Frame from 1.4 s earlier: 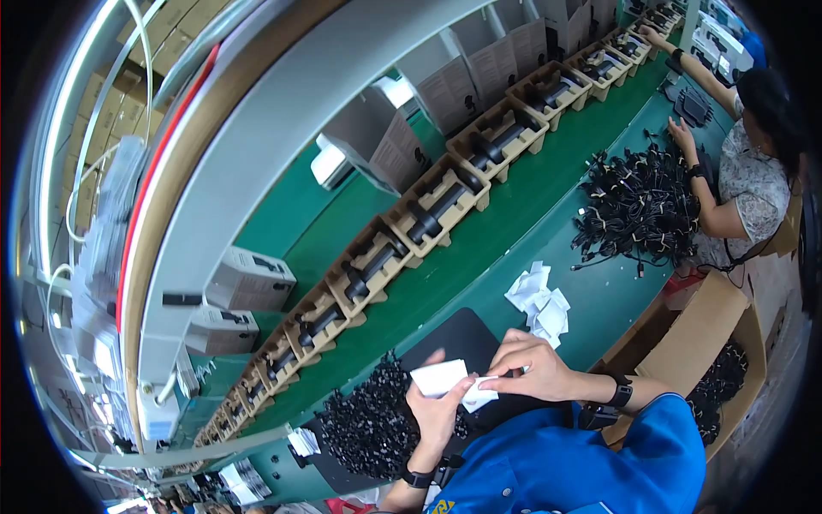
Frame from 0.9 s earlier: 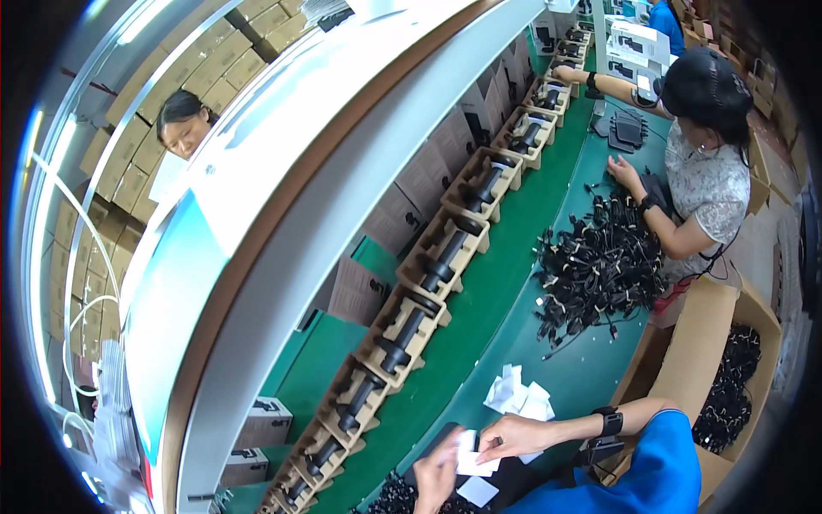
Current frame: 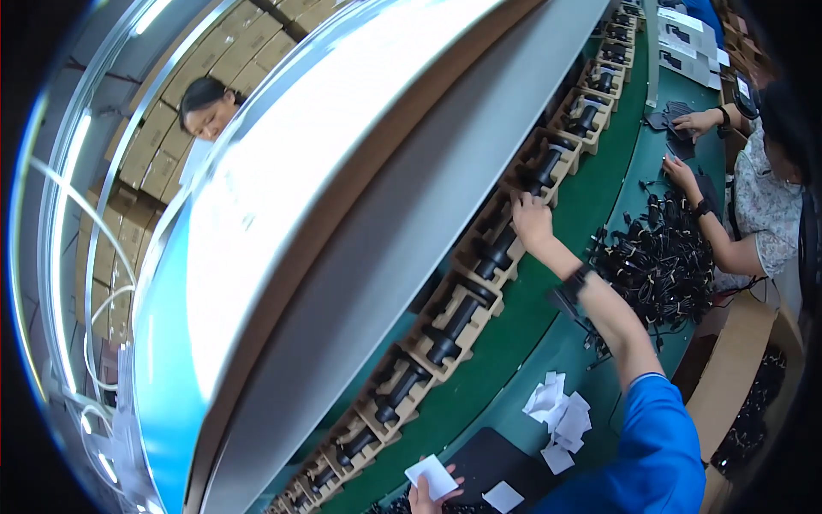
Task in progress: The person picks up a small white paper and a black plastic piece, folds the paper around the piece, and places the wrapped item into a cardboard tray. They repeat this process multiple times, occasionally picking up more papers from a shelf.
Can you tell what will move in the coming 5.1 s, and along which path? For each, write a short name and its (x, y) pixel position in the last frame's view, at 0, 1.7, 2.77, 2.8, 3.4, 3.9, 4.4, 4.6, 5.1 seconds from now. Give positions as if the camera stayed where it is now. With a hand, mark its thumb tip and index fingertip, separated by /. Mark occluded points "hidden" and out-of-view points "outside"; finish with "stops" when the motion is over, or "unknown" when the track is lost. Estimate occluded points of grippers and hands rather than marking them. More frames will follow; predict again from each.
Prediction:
small white paper pouch: (432, 477) hidden hidden hidden outside outside outside outside outside
left hand: (421, 475)/(435, 466) outside outside outside outside outside outside outside outside
right hand: (517, 218)/(519, 196) (471, 498)/(463, 496) outside outside outside outside outside outside outside

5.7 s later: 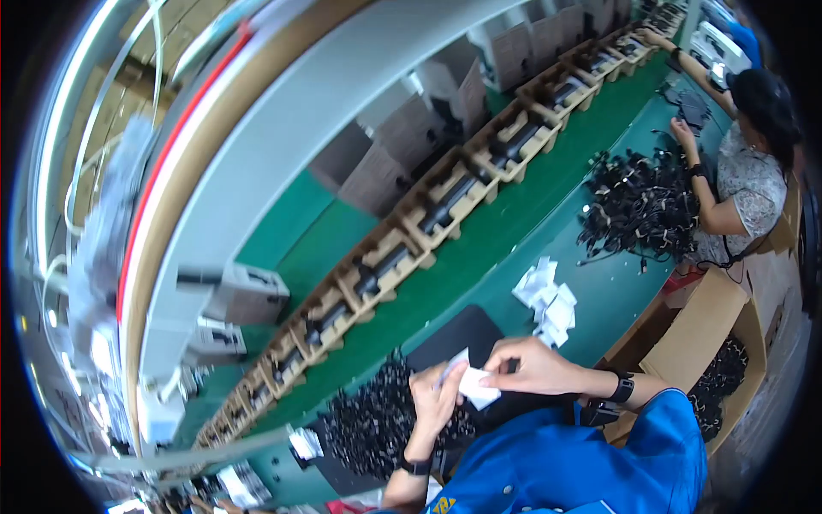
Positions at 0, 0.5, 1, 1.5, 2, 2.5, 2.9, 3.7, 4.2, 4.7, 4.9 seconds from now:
small white paper pouch: (479, 388) (570, 80) (546, 97) hidden hidden hidden hidden hidden hidden hidden hidden
small white paper pouch: (452, 368) (396, 350) (392, 356) (424, 394) (401, 460) (388, 475) (375, 476) (366, 460) (364, 472) (353, 477) (347, 478)
small black plastic clip: hidden hidden hidden hidden hidden hidden hidden (396, 407) (360, 478) hidden hidden
left hand: (463, 363)/(462, 379) (397, 345)/(409, 355) (393, 355)/(403, 356) (426, 394)/(436, 391) (412, 457)/(424, 451) (401, 483)/(397, 480) (385, 480)/(383, 480) (382, 463)/(380, 461) (382, 476)/(380, 465) (368, 478)/(363, 469) (361, 479)/(357, 469)
right hand: (487, 381)/(486, 374) (542, 128)/(545, 130) (537, 137)/(536, 133) (437, 422)/(413, 376) (392, 467)/(389, 451) (418, 409)/(415, 405) (435, 407)/(430, 399) (396, 405)/(395, 402) (375, 480)/(362, 474) (370, 482)/(347, 473) (362, 484)/(342, 475)

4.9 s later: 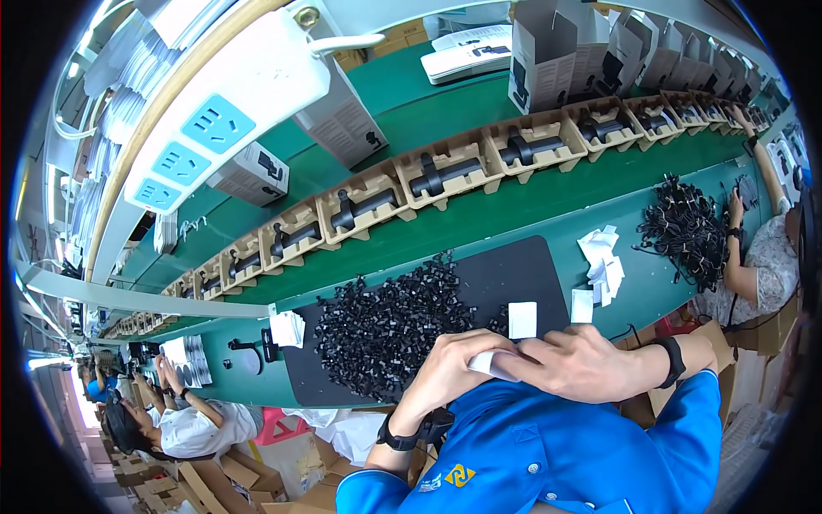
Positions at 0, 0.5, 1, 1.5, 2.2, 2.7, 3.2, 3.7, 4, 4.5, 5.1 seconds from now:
small white paper pouch: (493, 364) (479, 372) (476, 353) (532, 325) (582, 269) (567, 279) (613, 202) hidden hidden hidden hidden
black round pop filter with arm: (249, 359) (249, 359) (249, 359) (249, 359) (249, 359) (249, 359) (249, 359) (249, 359) (249, 359) (249, 359) (251, 338)
left hand: (503, 369)/(509, 349) (487, 375)/(497, 352) (478, 358)/(480, 338) (502, 319)/(523, 319) (549, 269)/(555, 267) (535, 263)/(537, 266) (538, 219)/(543, 234) (384, 254)/(397, 265) (351, 285)/(361, 288) (245, 389)/(237, 391) (234, 329)/(226, 327)
right hand: (531, 370)/(510, 351) (523, 377)/(507, 365) (498, 353)/(501, 337) (553, 317)/(532, 315) (569, 278)/(560, 266) (555, 275)/(558, 281) (603, 220)/(604, 223) (627, 129)/(628, 127) (624, 127)/(623, 127) (609, 188)/(607, 179) (617, 305)/(622, 298)

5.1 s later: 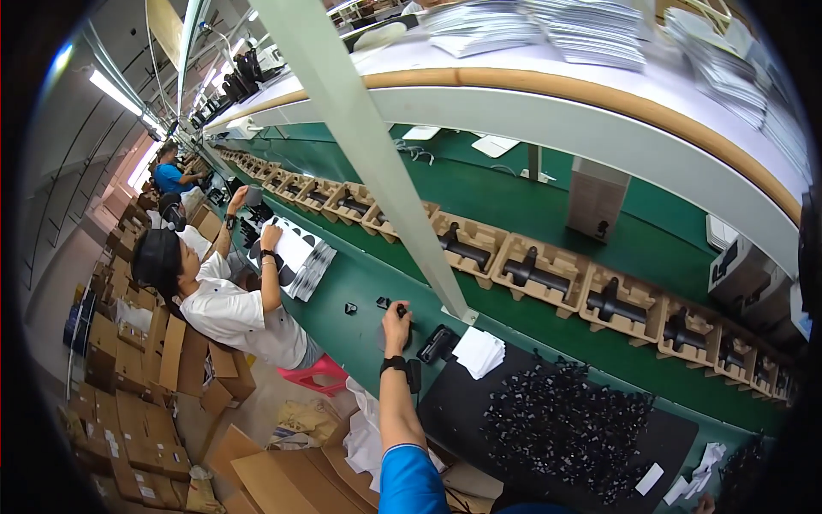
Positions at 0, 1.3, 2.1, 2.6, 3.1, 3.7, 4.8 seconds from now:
black round pop filter with arm: (398, 320) (780, 373) (765, 367) hidden hidden hidden hidden
small white paper pouch: hidden hidden hidden hidden (699, 431) (713, 446) hidden
left hand: (412, 313)/(402, 301) (630, 441)/(626, 419) (645, 447)/(641, 427) (571, 437)/(576, 419) (612, 440)/(618, 423) (712, 444)/(711, 434) (614, 411)/(609, 394)

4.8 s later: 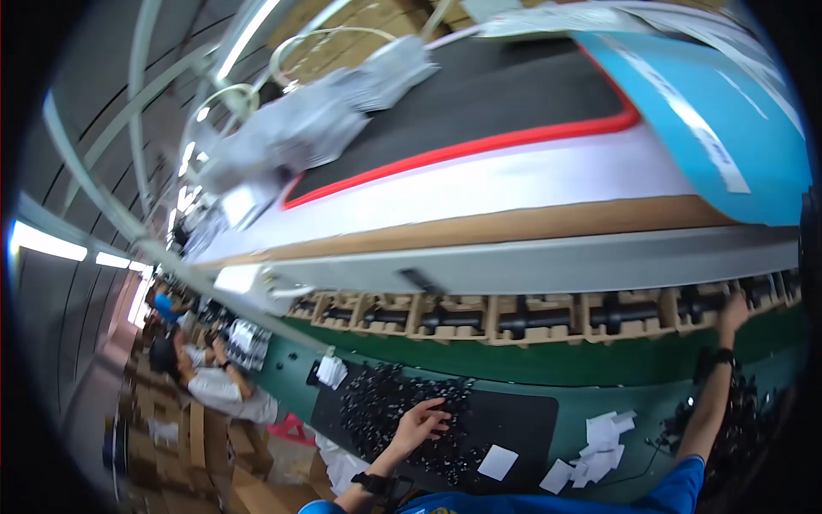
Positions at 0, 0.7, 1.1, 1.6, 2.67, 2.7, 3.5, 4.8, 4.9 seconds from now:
black round pop filter with arm: hidden hidden hidden (284, 380) (508, 384) (531, 377) (697, 283) hidden hidden
left hand: (436, 413)/(438, 399) (429, 417)/(433, 401) (382, 410)/(388, 397) (294, 397)/(280, 389) (365, 413)/(358, 390) (370, 419)/(361, 395) (346, 411)/(336, 395) (327, 361)/(325, 351) (327, 363)/(326, 353)
right hand: (731, 298)/(736, 293) (691, 314)/(700, 302) (614, 364)/(616, 353) (486, 407)/(491, 399) (470, 397)/(489, 386) (511, 388)/(533, 378) (703, 278)/(707, 263) (508, 449)/(522, 438) (510, 451)/(521, 440)

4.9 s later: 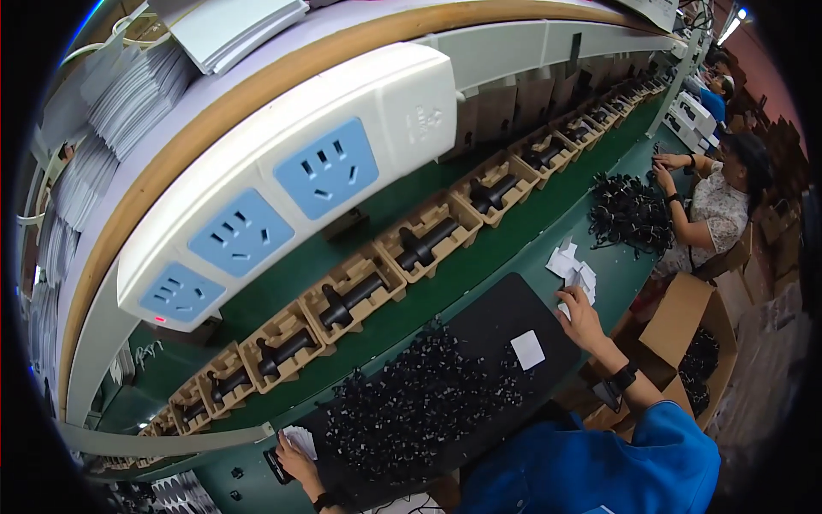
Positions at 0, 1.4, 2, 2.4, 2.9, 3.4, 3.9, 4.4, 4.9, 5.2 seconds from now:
small white paper pouch: (565, 308) (561, 139) hidden hidden hidden hidden hidden hidden hidden hidden
small stack of white paper pouches: (298, 442) hidden (385, 450) (423, 391) (442, 386) (362, 437) (420, 420) (429, 404) (419, 493) outside
left hand: (292, 443)/(279, 434) (385, 426)/(358, 419) (399, 431)/(364, 432) (433, 379)/(386, 378) (424, 412)/(436, 387) (384, 483)/(320, 432) (428, 416)/(426, 392) (439, 414)/(451, 392) (443, 496)/(435, 473) outside
right hand: (559, 315)/(560, 296) (565, 137)/(568, 137) (553, 148)/(554, 144) (530, 281)/(505, 235) (461, 381)/(443, 372) (389, 422)/(366, 412) (460, 435)/(411, 404) (459, 415)/(439, 402) (423, 496)/(429, 489) outside

